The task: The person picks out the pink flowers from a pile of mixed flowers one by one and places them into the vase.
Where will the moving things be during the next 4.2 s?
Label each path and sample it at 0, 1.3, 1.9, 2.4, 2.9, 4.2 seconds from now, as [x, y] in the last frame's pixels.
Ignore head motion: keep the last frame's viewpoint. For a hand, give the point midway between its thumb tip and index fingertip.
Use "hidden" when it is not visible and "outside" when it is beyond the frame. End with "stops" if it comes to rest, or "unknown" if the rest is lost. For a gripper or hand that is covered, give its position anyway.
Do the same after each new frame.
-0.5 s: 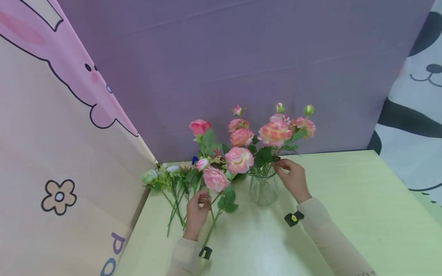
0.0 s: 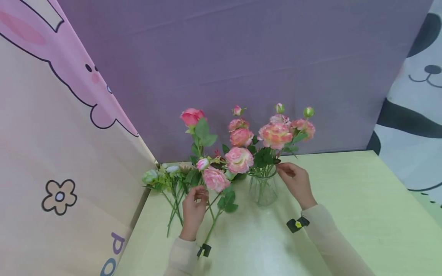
deep pink rose with leafy stem: [200, 135] [201, 122] [243, 131] [261, 139] [268, 139] [295, 119]
left hand: [208, 191] [218, 193] [238, 200] [248, 202] [254, 199] [256, 181]
right hand: [278, 167] [273, 185] [260, 180] [254, 177] [258, 173] [280, 155]

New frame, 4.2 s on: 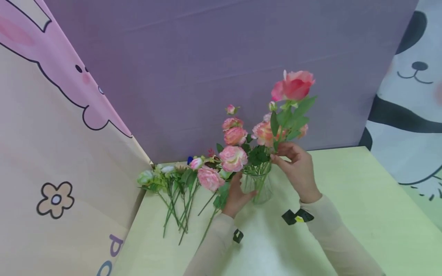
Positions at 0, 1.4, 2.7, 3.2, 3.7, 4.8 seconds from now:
deep pink rose with leafy stem: [287, 117] [293, 99] [260, 121] [248, 134] [243, 143] [242, 151]
left hand: [251, 179] [261, 171] stops
right hand: [274, 153] [279, 133] [264, 147] [260, 155] [260, 162] [258, 170]

